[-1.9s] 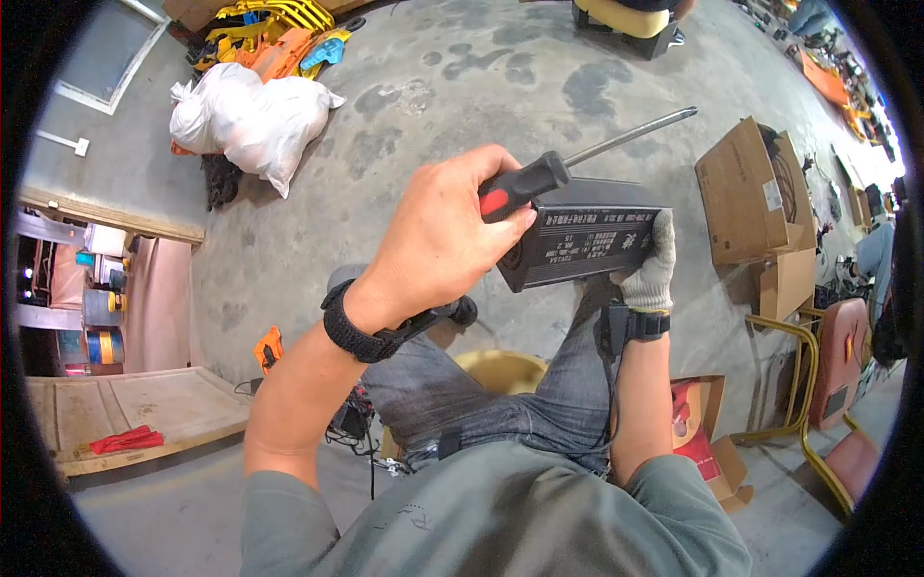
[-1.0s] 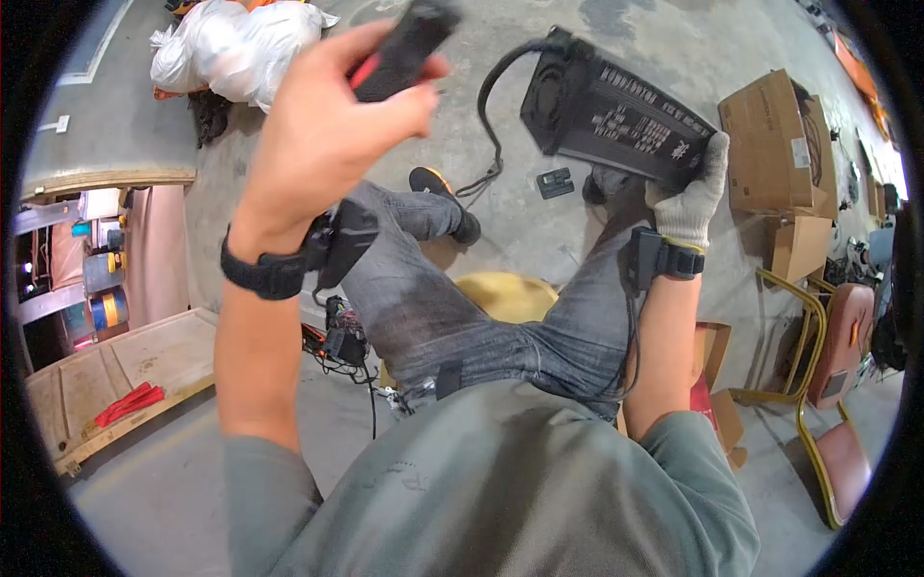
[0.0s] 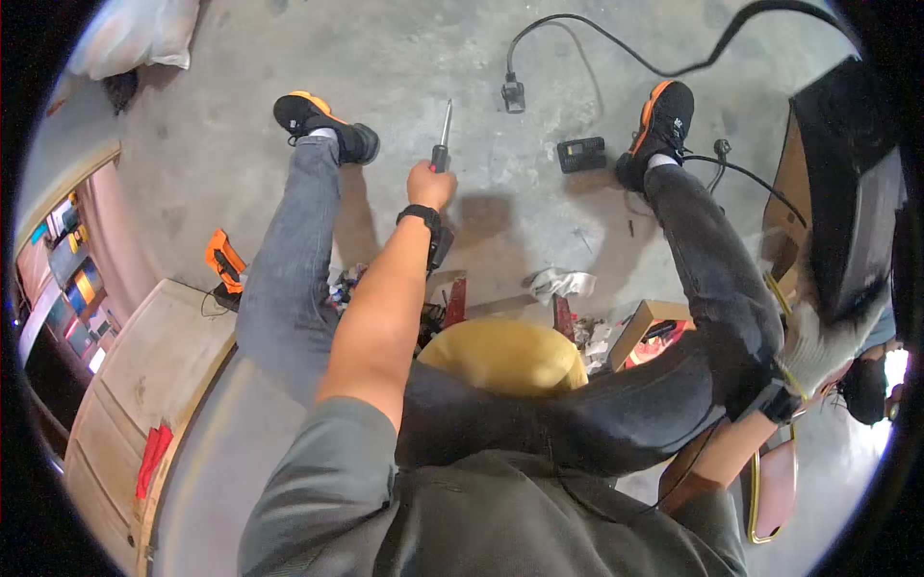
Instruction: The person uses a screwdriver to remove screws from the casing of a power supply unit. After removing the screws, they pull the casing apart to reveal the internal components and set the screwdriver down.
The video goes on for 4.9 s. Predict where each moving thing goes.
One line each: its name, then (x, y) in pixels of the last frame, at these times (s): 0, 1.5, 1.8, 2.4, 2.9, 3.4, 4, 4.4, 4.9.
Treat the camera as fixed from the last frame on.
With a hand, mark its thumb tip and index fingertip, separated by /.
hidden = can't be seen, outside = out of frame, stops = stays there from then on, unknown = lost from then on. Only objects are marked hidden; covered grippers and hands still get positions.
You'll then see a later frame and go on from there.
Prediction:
black and red screwdriver: (440, 147) (486, 134) (496, 107) outside outside outside outside outside outside
black power supply unit with cords: (847, 188) (719, 187) (756, 217) (627, 418) (560, 404) (579, 384) (572, 384) (571, 382) (551, 394)
left hand: (448, 175)/(442, 178) (504, 150)/(507, 156) (543, 150)/(558, 155) outside outside outside outside outside outside
right hand: (816, 274)/(873, 271) (791, 266)/(808, 215) (851, 291)/(831, 247) (723, 447)/(679, 396) (694, 401)/(634, 376) (702, 386)/(645, 368) (695, 381)/(642, 363) (694, 377)/(643, 358) (695, 385)/(642, 365)

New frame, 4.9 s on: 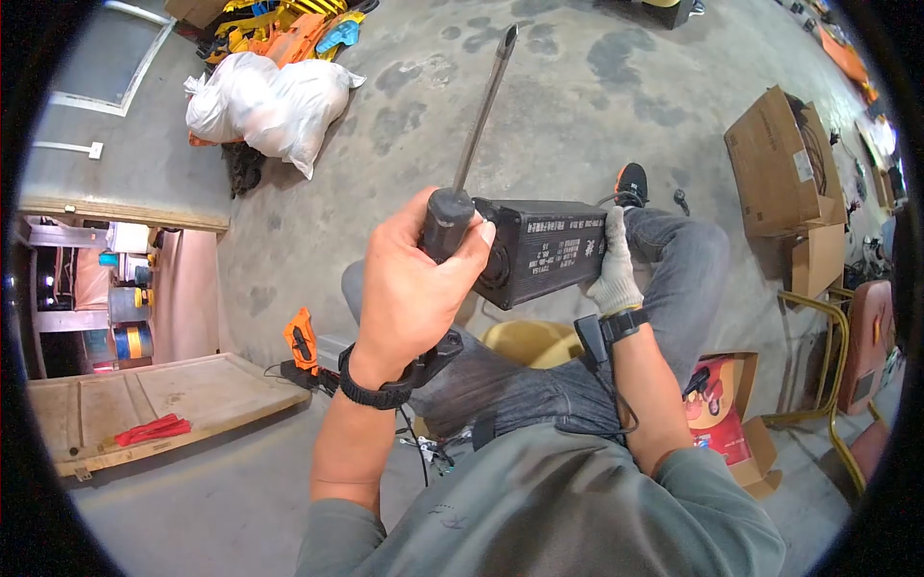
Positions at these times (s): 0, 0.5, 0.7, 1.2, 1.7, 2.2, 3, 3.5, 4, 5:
black and red screwdriver: (455, 199) (465, 202) (471, 203) (476, 213) (472, 212) (485, 214) (478, 211) (474, 210) (469, 216) (453, 207)
black power supply unit with cords: (540, 251) (541, 252) (541, 252) (541, 257) (539, 259) (539, 259) (536, 261) (532, 262) (533, 272) (541, 268)
left hand: (484, 227)/(475, 230) (487, 233)/(473, 232) (485, 238)/(473, 233) (486, 250)/(478, 244) (478, 252)/(473, 248) (480, 247)/(476, 244) (475, 251)/(470, 245) (473, 250)/(464, 243) (477, 270)/(445, 250) (469, 264)/(453, 239)

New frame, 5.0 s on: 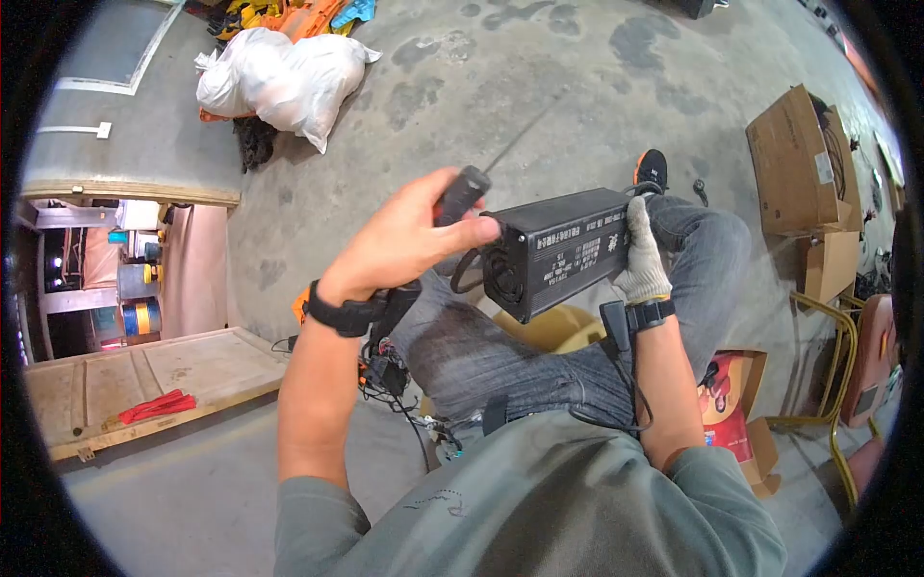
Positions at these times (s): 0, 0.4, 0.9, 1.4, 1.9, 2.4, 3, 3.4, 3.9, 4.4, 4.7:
black and red screwdriver: (475, 180) (372, 269) (385, 278) (388, 276) (390, 276) (392, 276) (393, 263) (396, 260) stops
left hand: (490, 240)/(473, 214) (345, 310)/(355, 275) (348, 307)/(359, 279) (351, 302)/(362, 275) (353, 303)/(363, 275) (355, 301)/(364, 277) (358, 299)/(356, 264) (346, 280)/(348, 257) (332, 267)/(339, 252) (353, 291)/(357, 267) (345, 266)/(353, 250)

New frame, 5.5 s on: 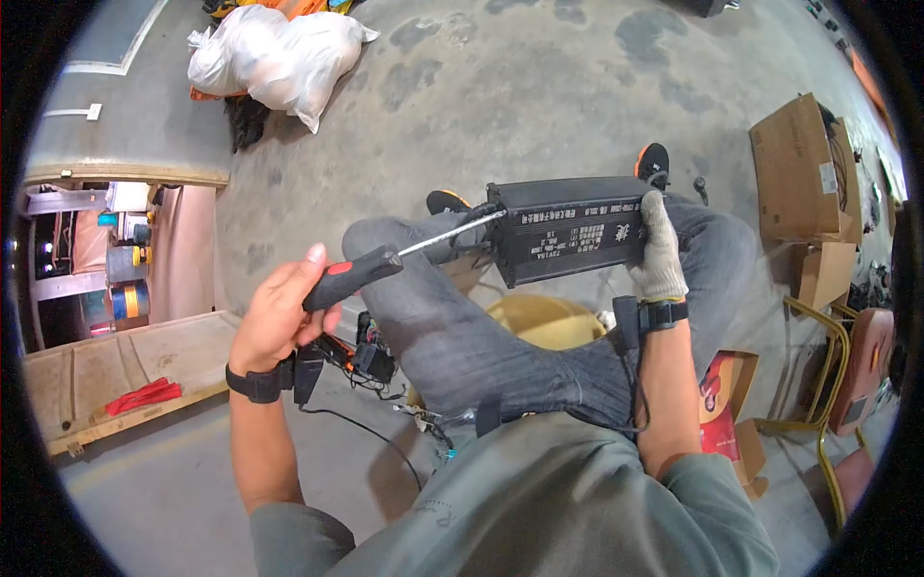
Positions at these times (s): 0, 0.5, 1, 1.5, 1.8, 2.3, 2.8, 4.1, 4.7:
left hand: (317, 251)/(345, 277) (317, 251)/(336, 239) (306, 235)/(341, 264) (348, 272)/(345, 240) (317, 240)/(347, 246) (331, 254)/(343, 272) (357, 297)/(336, 262) (298, 245)/(337, 281) (340, 290)/(330, 263)

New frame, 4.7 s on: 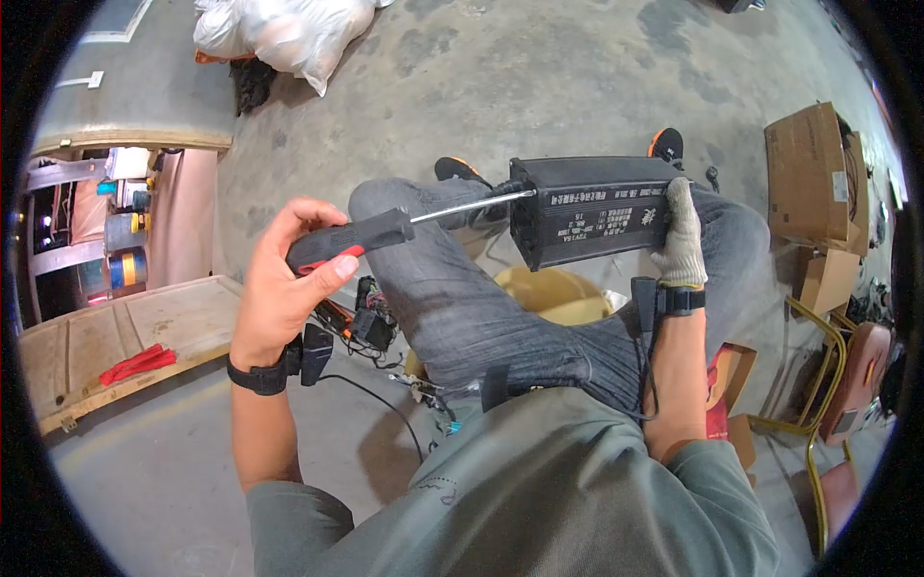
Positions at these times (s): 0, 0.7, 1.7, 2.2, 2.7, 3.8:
black and red screwdriver: (407, 222) (431, 246) (446, 177) (484, 176) (509, 94) (404, 144)
black power supply unit with cords: (593, 211) (596, 204) (584, 217) (590, 207) (653, 133) outside
left hand: (352, 247)/(342, 218) (401, 290)/(395, 249) (471, 225)/(483, 206) (505, 215)/(515, 197) (533, 134)/(546, 114) (428, 151)/(440, 142)
right hand: (678, 182)/(654, 177) (682, 180)/(657, 175) (657, 191)/(648, 167) (629, 203)/(653, 169) (706, 114)/(722, 97) (731, 34)/outside

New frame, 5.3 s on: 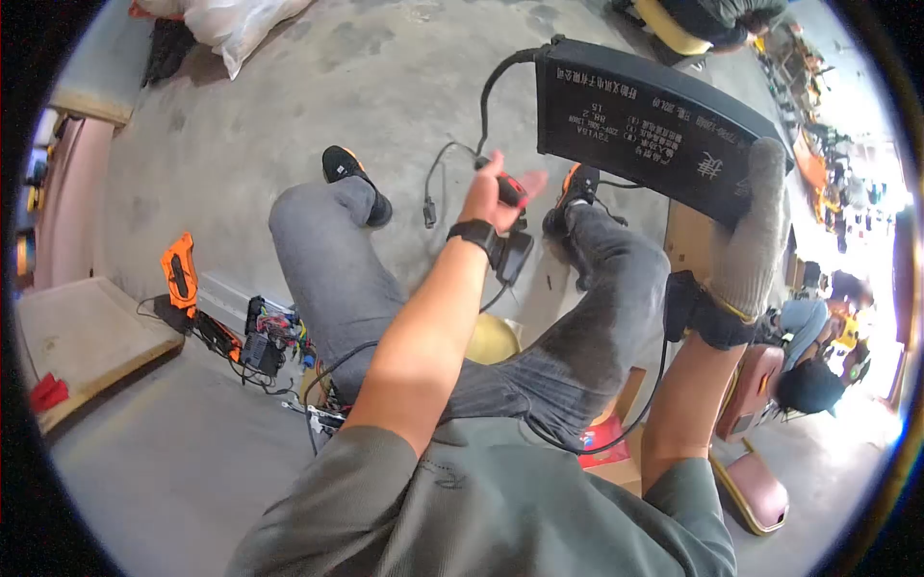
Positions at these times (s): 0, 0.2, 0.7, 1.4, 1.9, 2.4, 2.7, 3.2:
black and red screwdriver: (504, 186) (437, 144) (328, 44) (386, 150) (415, 173) (415, 188) (418, 184) (426, 174)
black power supply unit with cords: (657, 127) (677, 156) (631, 167) (501, 180) (481, 182) (489, 194) stops
left hand: (490, 148)/(509, 167) (438, 121)/(444, 120) (336, 9)/(355, 3) (401, 150)/(400, 154) (423, 182)/(420, 179) (431, 199)/(428, 197) (433, 185)/(435, 188) (439, 180)/(439, 180)
right hand: (729, 172)/(748, 134) (779, 190)/(759, 177) (715, 173)/(696, 171) (512, 167)/(541, 172) (478, 188)/(514, 184) (495, 201)/(524, 202) (498, 208)/(522, 198) (494, 217)/(518, 194)

